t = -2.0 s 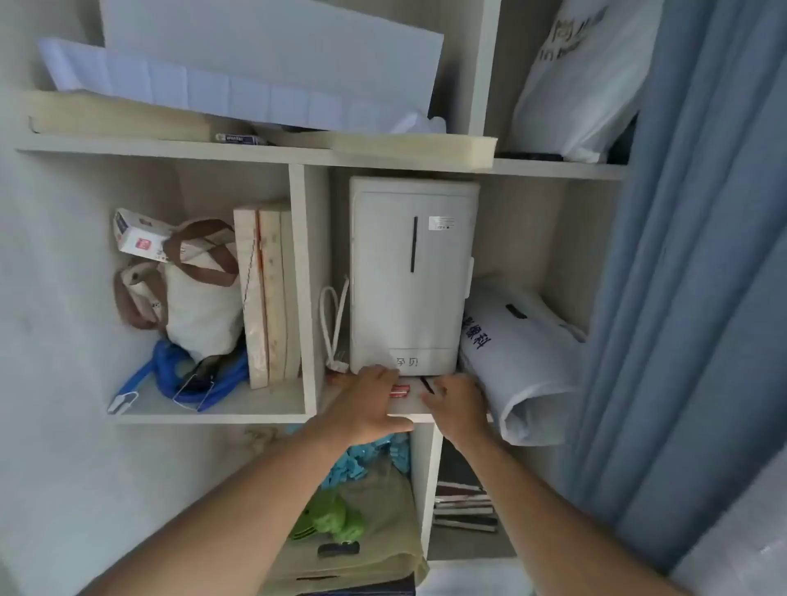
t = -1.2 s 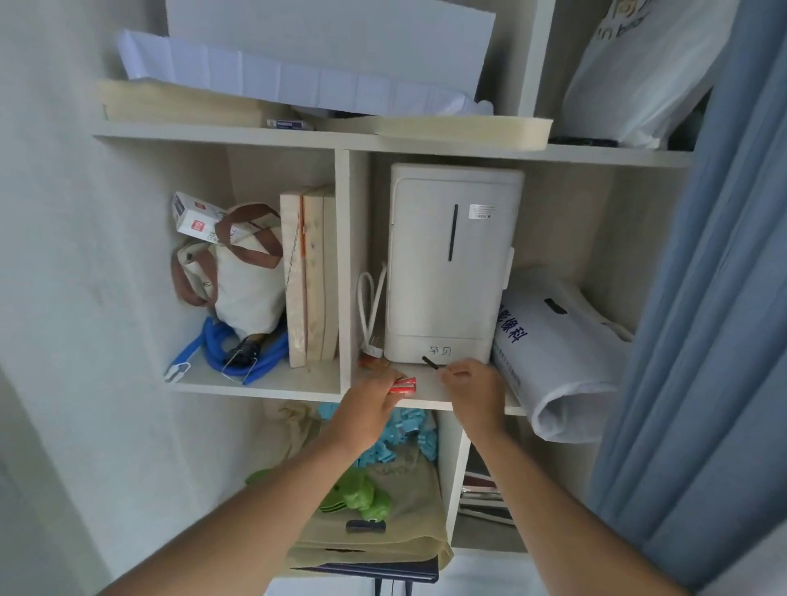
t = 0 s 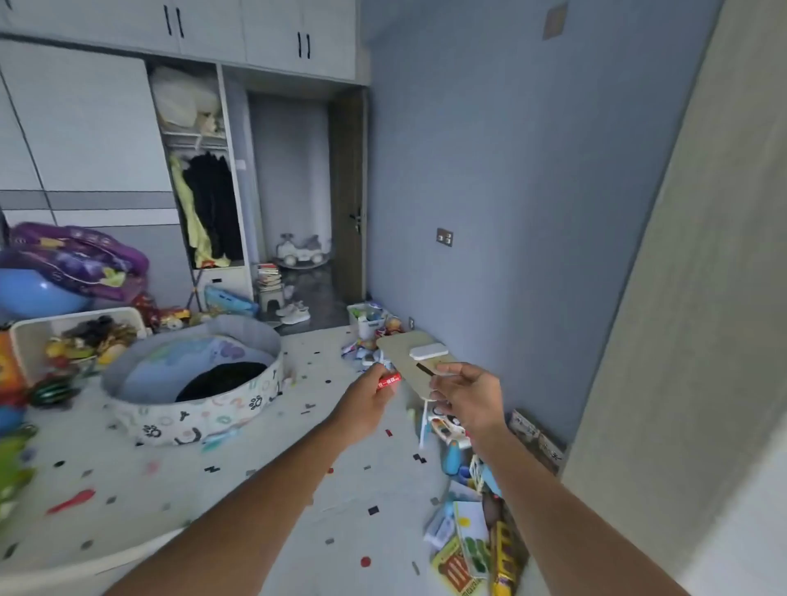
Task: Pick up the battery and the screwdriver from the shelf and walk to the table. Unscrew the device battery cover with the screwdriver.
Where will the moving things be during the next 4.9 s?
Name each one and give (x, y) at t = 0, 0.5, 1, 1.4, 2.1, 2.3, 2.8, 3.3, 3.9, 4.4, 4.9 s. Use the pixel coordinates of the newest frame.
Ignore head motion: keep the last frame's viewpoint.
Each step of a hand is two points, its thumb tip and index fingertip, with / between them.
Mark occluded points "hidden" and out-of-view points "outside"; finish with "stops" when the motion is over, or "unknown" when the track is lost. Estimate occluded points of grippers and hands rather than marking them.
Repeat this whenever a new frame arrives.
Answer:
small black-handled screwdriver: (429, 372) (373, 306) (368, 277) (377, 279) (407, 310) (418, 325) (427, 349) (434, 350) (431, 349) (427, 342) (430, 337)
red and silver battery: (389, 377) (353, 313) (355, 283) (368, 286) (400, 315) (411, 335) (419, 372) stops
red and silver battery: (390, 382) (354, 316) (355, 285) (368, 287) (399, 316) (410, 335) (418, 373) stops
left hand: (394, 384)/(393, 389) (357, 314)/(356, 317) (355, 282)/(357, 285) (369, 286)/(369, 289) (401, 317)/(400, 316) (411, 337)/(409, 336) (412, 373)/(416, 370) (415, 372)/(420, 370) (415, 376)/(421, 370) (410, 359)/(418, 353) (433, 334)/(435, 335)
right hand: (438, 390)/(435, 376) (377, 314)/(375, 309) (371, 281)/(371, 278) (379, 283)/(378, 280) (407, 314)/(408, 312) (418, 329)/(419, 327) (426, 353)/(428, 351) (434, 353)/(434, 350) (431, 352)/(430, 350) (426, 344)/(426, 342) (431, 338)/(432, 338)

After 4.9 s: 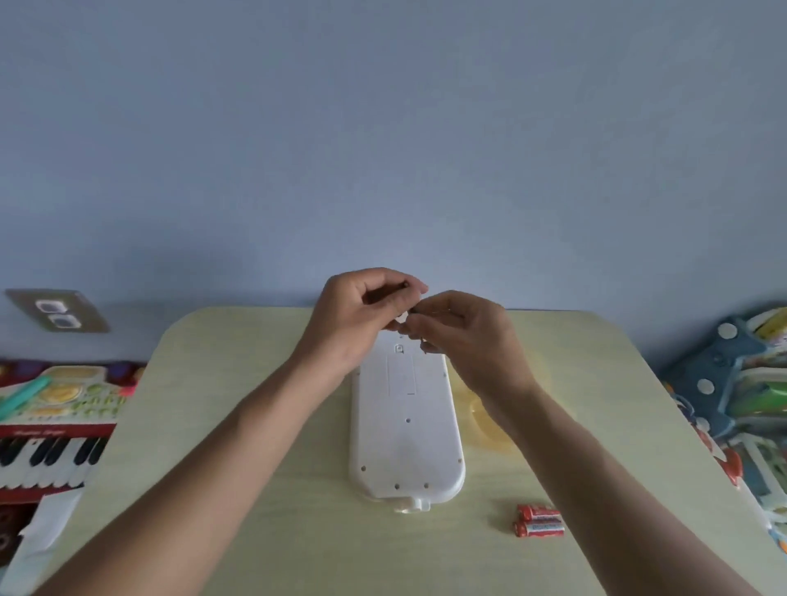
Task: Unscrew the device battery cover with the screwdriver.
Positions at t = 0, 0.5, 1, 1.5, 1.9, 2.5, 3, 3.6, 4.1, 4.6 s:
small black-handled screwdriver: (405, 322) (407, 317) (405, 322) (409, 329) (405, 332) (407, 333) (416, 334) (430, 343) (430, 347) (432, 350)
left hand: (412, 293)/(420, 290) (413, 295)/(417, 288) (413, 299)/(417, 292) (418, 305)/(422, 300) (417, 309)/(418, 302) (418, 313)/(420, 309) (431, 315)/(418, 307) (413, 371)/(397, 346) (421, 361)/(397, 352) (418, 367)/(396, 350)
right hand: (412, 319)/(412, 318) (410, 314)/(401, 313) (408, 320)/(400, 316) (405, 321)/(397, 321) (400, 322)/(393, 322) (398, 327)/(397, 326) (406, 323)/(411, 333) (417, 341)/(416, 339) stops

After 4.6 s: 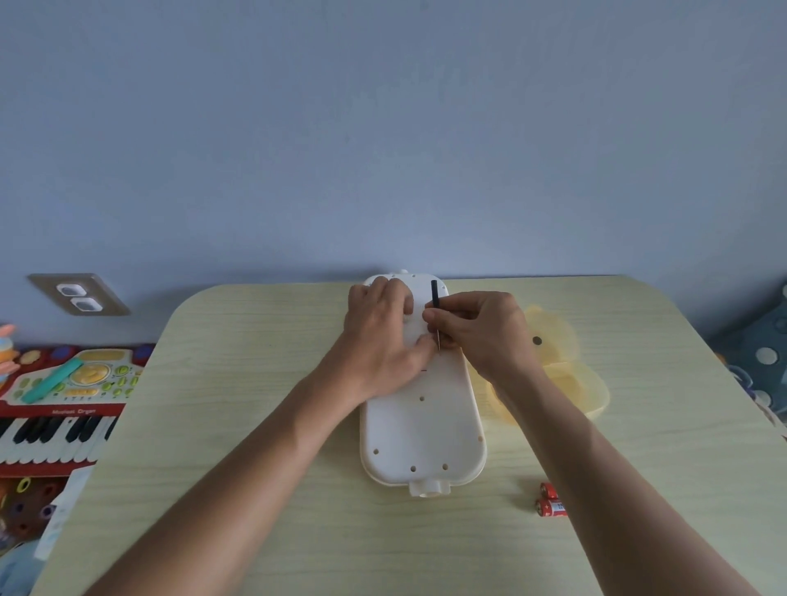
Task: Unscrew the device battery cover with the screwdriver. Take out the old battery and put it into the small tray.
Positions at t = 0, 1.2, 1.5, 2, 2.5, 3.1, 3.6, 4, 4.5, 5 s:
small black-handled screwdriver: (437, 311) (646, 421) (631, 421) (641, 435) stops
white battery cover: (416, 339) (310, 393) (309, 395) (306, 394) stops
orange battery: hidden (403, 350) (403, 350) (403, 350) (403, 347) (405, 347) (425, 332) (528, 392) (513, 407) (512, 403)
orange battery: hidden (416, 351) (416, 351) (416, 351) (414, 352) (425, 342) (463, 326) (551, 394) (541, 407) (542, 403)
left hand: (429, 336)/(406, 320) (320, 401)/(307, 372) (322, 382)/(315, 363) (404, 352)/(401, 326) (400, 349)/(397, 327) (404, 346)/(405, 329) (431, 326)/(432, 313) (538, 389)/(530, 371) (537, 402)/(518, 381) (533, 443)/(488, 296)
right hand: (429, 312)/(428, 311) (630, 412)/(633, 402) (621, 422)/(630, 412) (419, 366)/(421, 330) (427, 357)/(435, 357) (428, 352)/(410, 342) (471, 324)/(465, 307) (551, 385)/(558, 377) (538, 398)/(535, 382) (571, 442)/(595, 313)

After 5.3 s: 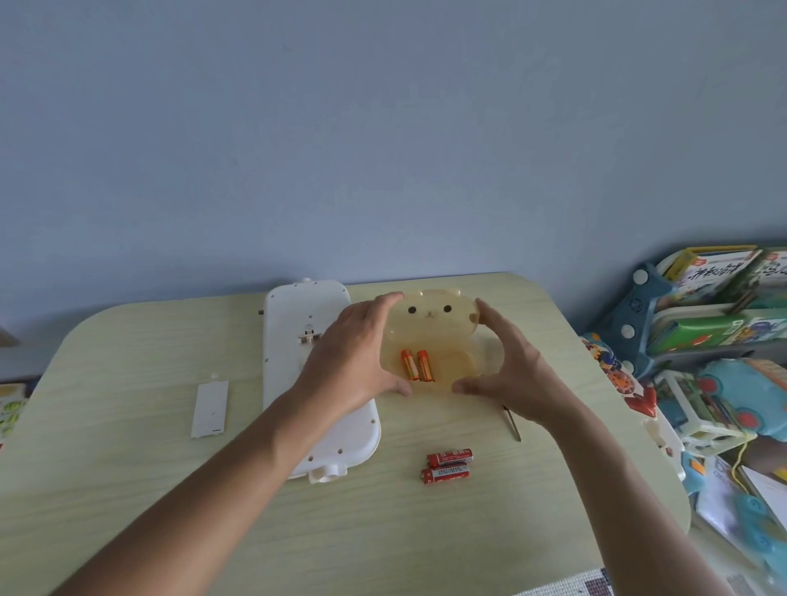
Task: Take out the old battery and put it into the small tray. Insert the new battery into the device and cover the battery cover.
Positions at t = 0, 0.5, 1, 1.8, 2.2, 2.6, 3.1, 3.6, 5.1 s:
red and silver battery: (450, 457) (450, 457) (450, 457) (438, 455) (417, 446) (305, 355) (301, 354) (300, 356) (290, 354)
red and silver battery: (446, 473) (446, 473) (446, 473) (440, 472) (450, 449) (363, 364) (309, 336) (310, 336) (304, 354)
orange battery: (409, 365) (410, 346) (411, 349) (412, 354) (412, 354) hidden hidden hidden hidden
orange battery: (425, 365) (421, 347) (422, 349) (423, 354) (423, 354) hidden hidden hidden hidden
left hand: (418, 394)/(400, 293) (435, 369)/(420, 327) (428, 373)/(417, 322) (455, 501)/(437, 445) (445, 467)/(428, 447) (302, 341)/(308, 321) (313, 340)/(306, 328) (308, 346)/(305, 331) (301, 354)/(292, 322)
right hand: (452, 389)/(478, 302) (451, 369)/(464, 326) (452, 367)/(461, 326) (449, 469)/(437, 446) (436, 460)/(433, 446) (371, 368)/(368, 359) (319, 337)/(316, 322) (322, 337)/(319, 320) (314, 361)/(307, 337)

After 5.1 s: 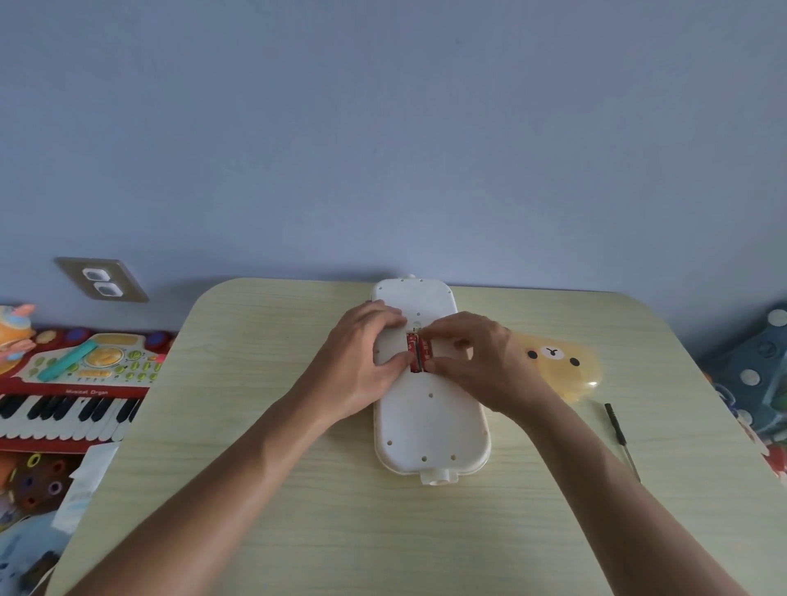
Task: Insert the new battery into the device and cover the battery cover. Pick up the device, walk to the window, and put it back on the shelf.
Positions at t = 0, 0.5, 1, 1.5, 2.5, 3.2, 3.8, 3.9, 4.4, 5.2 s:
small black-handled screwdriver: (622, 441) (622, 441) (622, 441) (622, 441) (622, 441) (622, 441) (622, 441) (622, 441) (616, 369) hidden
white battery cover: (322, 389) (322, 389) (325, 377) (423, 342) (420, 349) (417, 347) (417, 347) (417, 347) (417, 347) hidden
left hand: (411, 350)/(402, 317) (335, 331)/(341, 314) (338, 386)/(338, 354) (433, 348)/(435, 313) (436, 356)/(431, 331) (426, 354)/(424, 334) (513, 360)/(499, 321) (559, 390)/(539, 317) (543, 394)/(537, 340) unknown
right hand: (425, 360)/(418, 334) (426, 359)/(427, 310) (421, 398)/(439, 320) (421, 397)/(440, 319) (423, 399)/(441, 321) (436, 395)/(447, 328) (621, 406)/(633, 397) (604, 419)/(623, 412) (612, 371)/(604, 381) unknown

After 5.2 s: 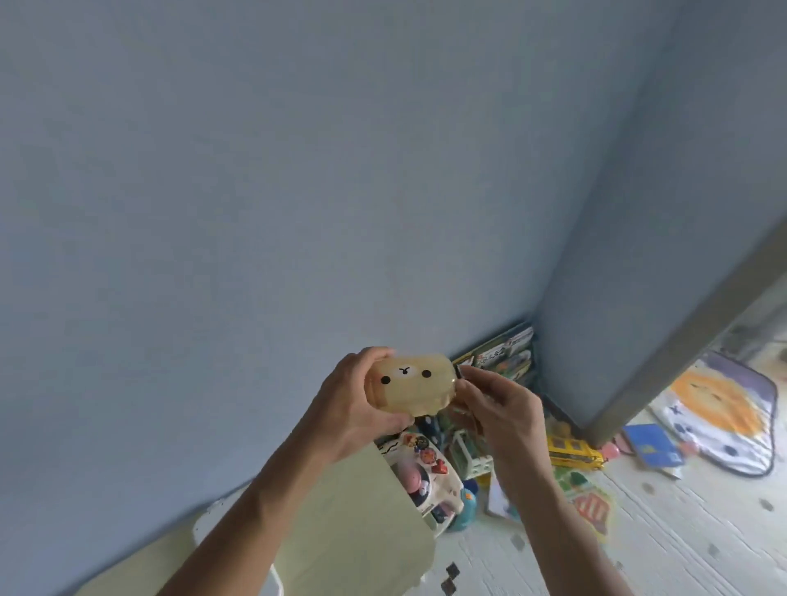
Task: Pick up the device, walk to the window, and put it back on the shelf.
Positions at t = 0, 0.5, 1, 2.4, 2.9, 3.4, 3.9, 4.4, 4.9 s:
small black-handled screwdriver: (460, 383) outside outside outside outside outside outside outside outside
yellow bear-face plastic box: (411, 383) outside outside outside outside outside outside outside outside
left hand: (415, 423)/(398, 350) outside outside outside outside outside outside outside outside
right hand: (461, 388)/(455, 375) outside outside outside outside outside outside outside outside

